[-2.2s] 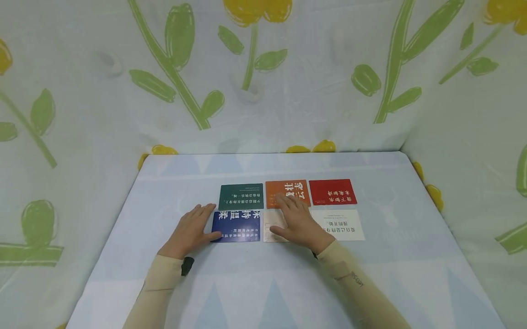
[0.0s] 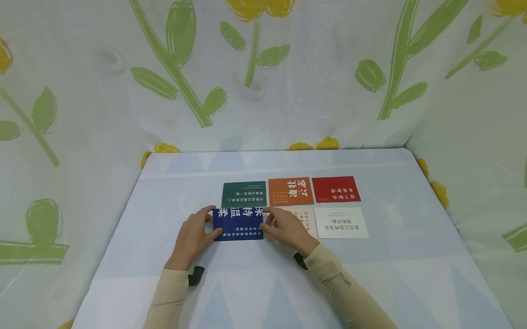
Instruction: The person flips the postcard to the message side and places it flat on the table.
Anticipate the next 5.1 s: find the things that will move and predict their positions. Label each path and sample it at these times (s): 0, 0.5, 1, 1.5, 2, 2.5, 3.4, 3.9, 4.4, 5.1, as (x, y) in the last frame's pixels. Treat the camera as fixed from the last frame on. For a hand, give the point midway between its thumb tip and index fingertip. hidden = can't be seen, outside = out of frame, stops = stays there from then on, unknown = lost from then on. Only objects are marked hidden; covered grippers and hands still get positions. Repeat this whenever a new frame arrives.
right hand: (260, 220) (261, 221) (259, 223) (258, 226) (260, 222) (263, 220) (262, 215) (262, 221) (258, 227) (256, 232)

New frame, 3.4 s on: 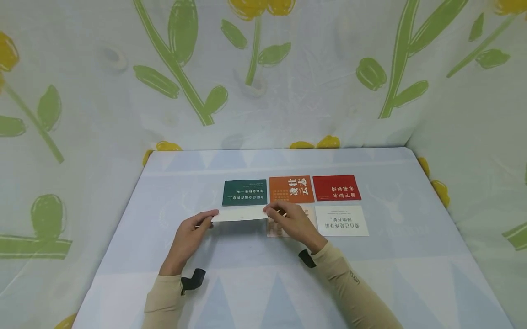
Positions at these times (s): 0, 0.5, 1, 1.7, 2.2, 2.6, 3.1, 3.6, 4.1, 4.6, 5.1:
left hand: (213, 216) (215, 218) (216, 223) (218, 225) (219, 225) (218, 225) (220, 222) (231, 218) (249, 220) (262, 218) (271, 219)
right hand: (263, 213) (263, 218) (258, 225) (257, 230) (257, 230) (258, 228) (266, 219) (286, 212) (304, 211) (312, 214) (311, 216)

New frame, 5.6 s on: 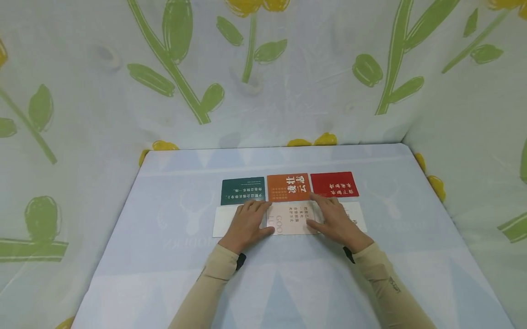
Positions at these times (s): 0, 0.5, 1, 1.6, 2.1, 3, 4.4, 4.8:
right hand: (307, 211) (305, 214) (305, 217) (304, 218) (305, 217) (308, 214) (317, 217) (316, 217)

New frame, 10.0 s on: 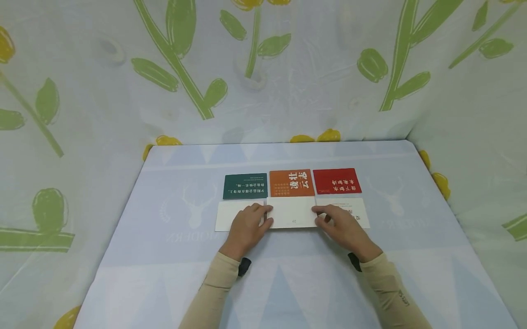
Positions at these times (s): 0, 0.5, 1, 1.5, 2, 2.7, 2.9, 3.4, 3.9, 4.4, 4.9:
left hand: (270, 215) (271, 216) (271, 216) (269, 216) (275, 210) (303, 204) (312, 203) (321, 208) stops
right hand: (314, 218) (313, 220) (313, 220) (314, 219) (325, 213) (353, 207) (356, 206) (362, 206) stops

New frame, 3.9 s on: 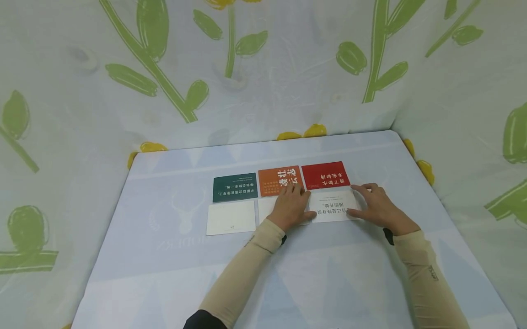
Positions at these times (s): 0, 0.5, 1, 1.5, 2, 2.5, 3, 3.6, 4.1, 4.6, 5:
white postcard with dark text: (333, 206) (334, 205) (334, 205) (335, 204) (340, 204) (338, 203) (337, 203) (338, 200) (339, 196) (340, 199) (336, 203)
right hand: (350, 201) (350, 202) (351, 201) (355, 197) (363, 195) (364, 199) (363, 200) (361, 201) (363, 198) (364, 198) (360, 204)

